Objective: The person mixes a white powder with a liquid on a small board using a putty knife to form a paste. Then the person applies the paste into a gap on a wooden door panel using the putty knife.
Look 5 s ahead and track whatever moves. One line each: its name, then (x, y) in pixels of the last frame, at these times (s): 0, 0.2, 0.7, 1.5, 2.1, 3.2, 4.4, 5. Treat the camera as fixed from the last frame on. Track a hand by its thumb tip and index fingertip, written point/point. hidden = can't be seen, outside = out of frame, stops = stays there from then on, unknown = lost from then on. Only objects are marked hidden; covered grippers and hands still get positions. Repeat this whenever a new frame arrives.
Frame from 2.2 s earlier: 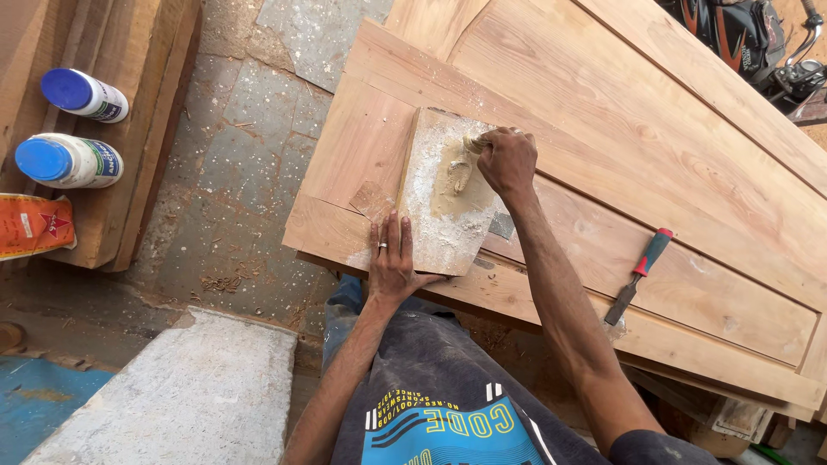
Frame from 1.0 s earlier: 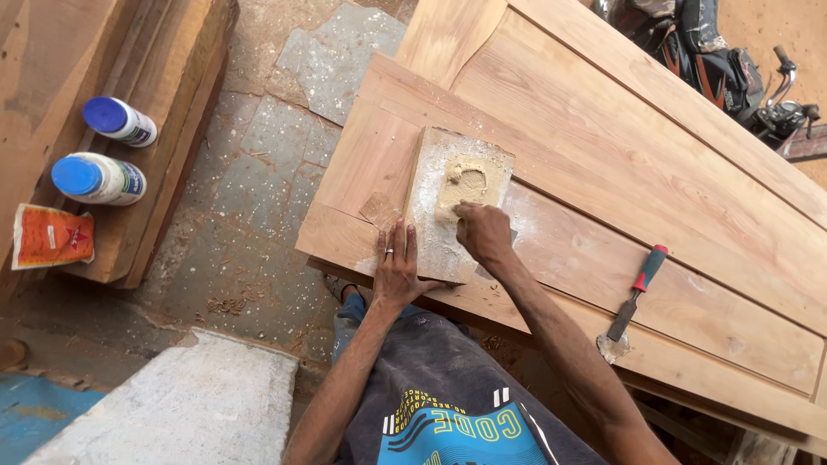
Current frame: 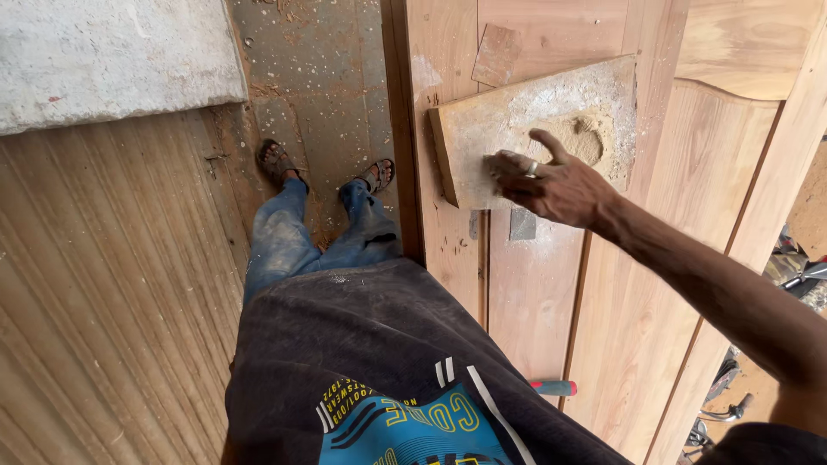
paste-smeared flat putty blade: (496, 169) (514, 172) (653, 138) (664, 16) (635, 30) (647, 27) (600, 41) (646, 63)
left hand: (263, 316)/(231, 309) (259, 318)/(231, 307) (256, 311)/(229, 300) (505, 81)/outside (535, 53)/outside (516, 97)/outside (526, 58)/outside (537, 58)/outside
right hand: (519, 188)/(498, 190) (542, 202)/(514, 205) (677, 168)/(641, 168) (671, 28)/(668, 19) (635, 44)/(625, 37) (654, 63)/(632, 48) (604, 50)/(596, 57) (636, 76)/(638, 60)

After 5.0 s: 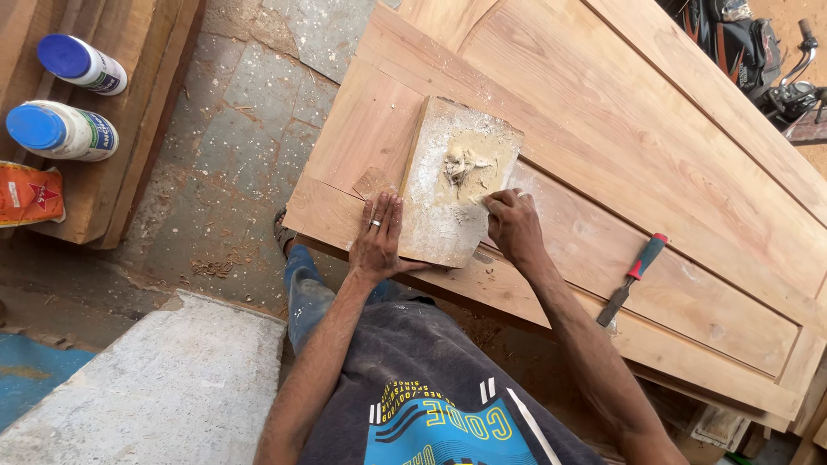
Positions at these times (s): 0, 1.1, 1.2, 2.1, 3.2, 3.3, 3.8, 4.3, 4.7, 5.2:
paste-smeared flat putty blade: (490, 203) (452, 197) (444, 211) (486, 202) (491, 229) (490, 228) (472, 208) (504, 153) (493, 176) (523, 185)
left hand: (429, 269)/(395, 199) (430, 278)/(399, 211) (431, 278)/(399, 211) (438, 279)/(400, 212) (424, 426)/(407, 435) (435, 432)/(420, 439) (377, 390)/(357, 388) (481, 279)/(445, 241) (487, 253)/(459, 209) (480, 256)/(450, 210)
right hand: (491, 214)/(484, 206) (446, 212)/(444, 190) (446, 222)/(443, 225) (497, 191)/(485, 195) (516, 237)/(500, 248) (518, 232)/(503, 241) (487, 219)/(475, 226) (515, 149)/(503, 158) (517, 180)/(509, 189) (533, 186)/(522, 177)

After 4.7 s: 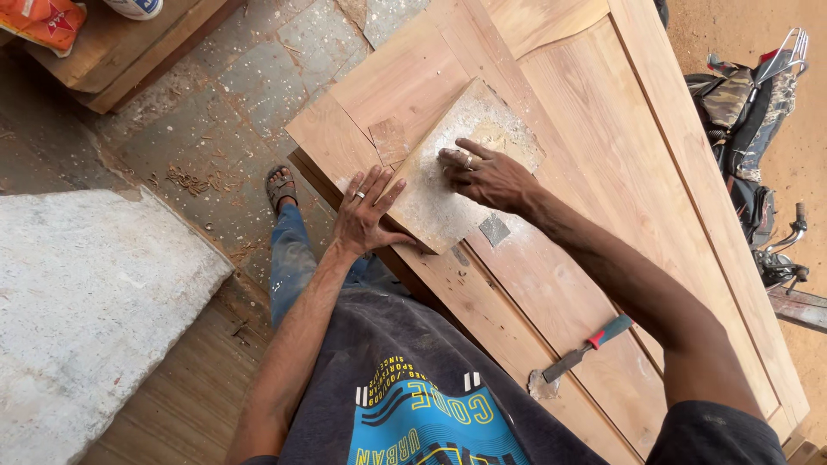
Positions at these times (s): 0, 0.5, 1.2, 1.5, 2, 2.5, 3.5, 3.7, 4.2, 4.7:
paste-smeared flat putty blade: (450, 164) (475, 188) (446, 156) (483, 107) (485, 149) (458, 152) (414, 132) (436, 123) (431, 99) (443, 140)
left hand: (414, 243)/(403, 179) (405, 243)/(394, 178) (389, 221)/(393, 152) (378, 217)/(382, 146) (372, 211)/(375, 138) (373, 185)/(372, 109) (368, 200)/(374, 129) (367, 205)/(378, 134) stops
right hand: (471, 177)/(460, 185) (484, 193)/(477, 179) (450, 156)/(447, 156) (490, 129)/(491, 106) (490, 157)/(484, 159) (459, 140)/(457, 157) (437, 154)/(417, 158) (455, 145)/(434, 150) (437, 113)/(428, 121) (445, 159)/(435, 138)

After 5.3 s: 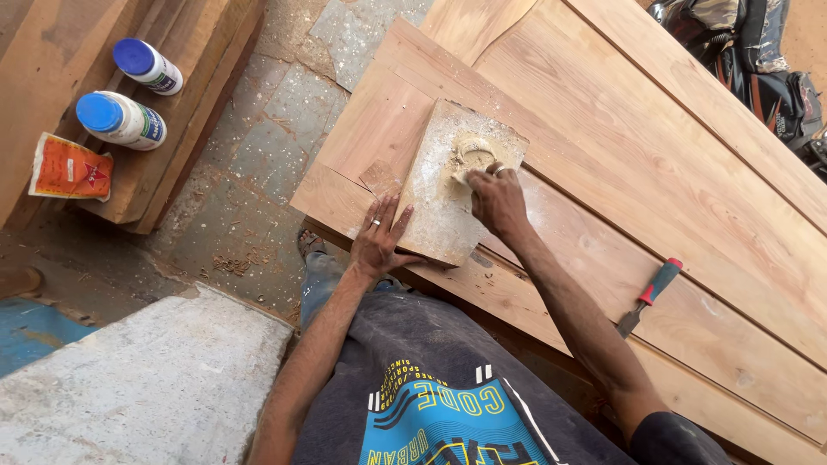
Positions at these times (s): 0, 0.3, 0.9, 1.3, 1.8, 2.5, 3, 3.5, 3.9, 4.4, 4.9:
paste-smeared flat putty blade: (481, 174) (462, 161) (465, 140) (491, 163) (465, 206) (461, 155) (470, 150) (506, 143) (474, 200) (499, 152) (512, 205)
left hand: (425, 264)/(410, 205) (416, 258)/(410, 203) (409, 250)/(399, 197) (413, 254)/(402, 199) (422, 256)/(411, 203) (424, 257)/(416, 202) (419, 267)/(411, 209) (422, 267)/(416, 212) (424, 275)/(415, 219) (423, 269)/(417, 214) (437, 296)/(401, 251)
right hand: (477, 184)/(472, 181) (476, 169)/(467, 163) (465, 174)/(464, 156) (495, 173)/(491, 163) (471, 204)/(467, 208) (474, 149)/(471, 160) (476, 175)/(474, 160) (510, 153)/(503, 145) (478, 195)/(482, 206) (512, 173)/(504, 158) (524, 222)/(505, 223)

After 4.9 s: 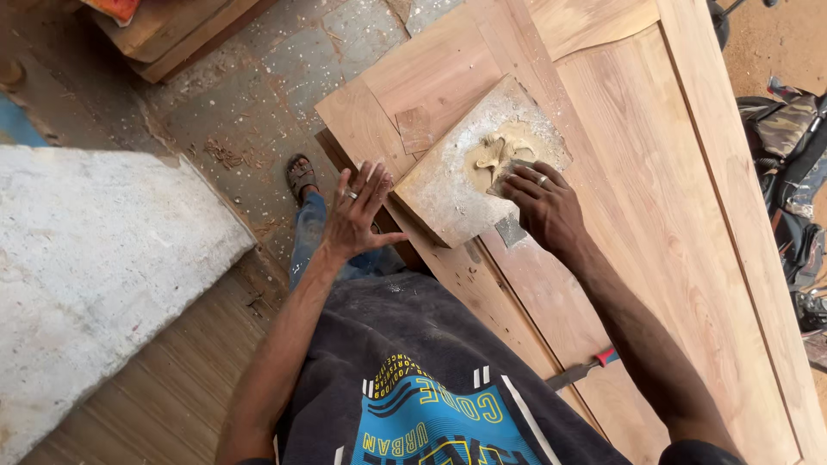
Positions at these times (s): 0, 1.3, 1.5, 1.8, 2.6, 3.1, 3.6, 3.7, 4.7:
paste-smeared flat putty blade: (512, 177) (538, 121) (531, 115) (516, 113) (495, 116) (526, 111) (502, 129) (507, 84) (499, 129)
left hand: (403, 243)/(385, 183) (291, 296)/(262, 280) (388, 228)/(364, 160) (405, 201)/(411, 118) (411, 179)/(409, 101) (415, 178)/(411, 92) (412, 181)/(413, 95) stops
right hand: (516, 199)/(498, 193) (551, 126)/(539, 108) (543, 112)/(535, 107) (526, 108)/(520, 100) (483, 125)/(496, 94) (543, 99)/(542, 95) (517, 115)/(505, 118) (528, 68)/(513, 66) (495, 140)/(498, 116)

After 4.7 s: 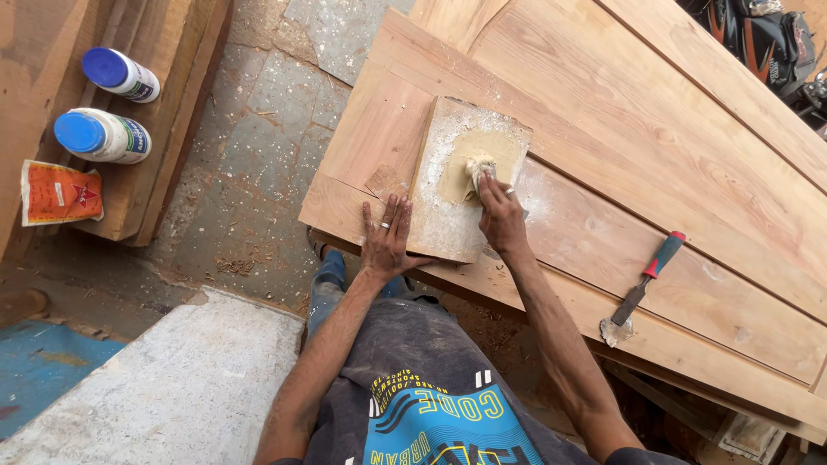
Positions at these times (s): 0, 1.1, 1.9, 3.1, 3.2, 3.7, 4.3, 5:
paste-smeared flat putty blade: (482, 173) (524, 214) (490, 214) (513, 209) stops
small wooden mixing board: (467, 178) (467, 178) (467, 178) (467, 178) (467, 178) (467, 178) (488, 137) (502, 125)
thin brown square piece: (384, 182) (384, 182) (384, 182) (450, 186) (461, 188) (500, 185) stops
small grey metal scraper blade: (516, 219) (516, 219) (516, 219) (509, 184) (504, 186) (529, 187) (537, 179) (595, 194)
left hand: (435, 261)/(405, 198) (427, 189)/(415, 133) (413, 191)/(412, 144) (448, 172)/(442, 165) (451, 178)/(443, 172) (462, 197)/(430, 177) (489, 220)/(479, 188) (461, 192)/(389, 166)
right hand: (485, 194)/(478, 174) (518, 217)/(512, 207) (478, 228)/(477, 228) (539, 199)/(551, 180) (531, 200)/(545, 191) (569, 203)/(571, 193) (575, 194)/(573, 192) (636, 205)/(622, 200)

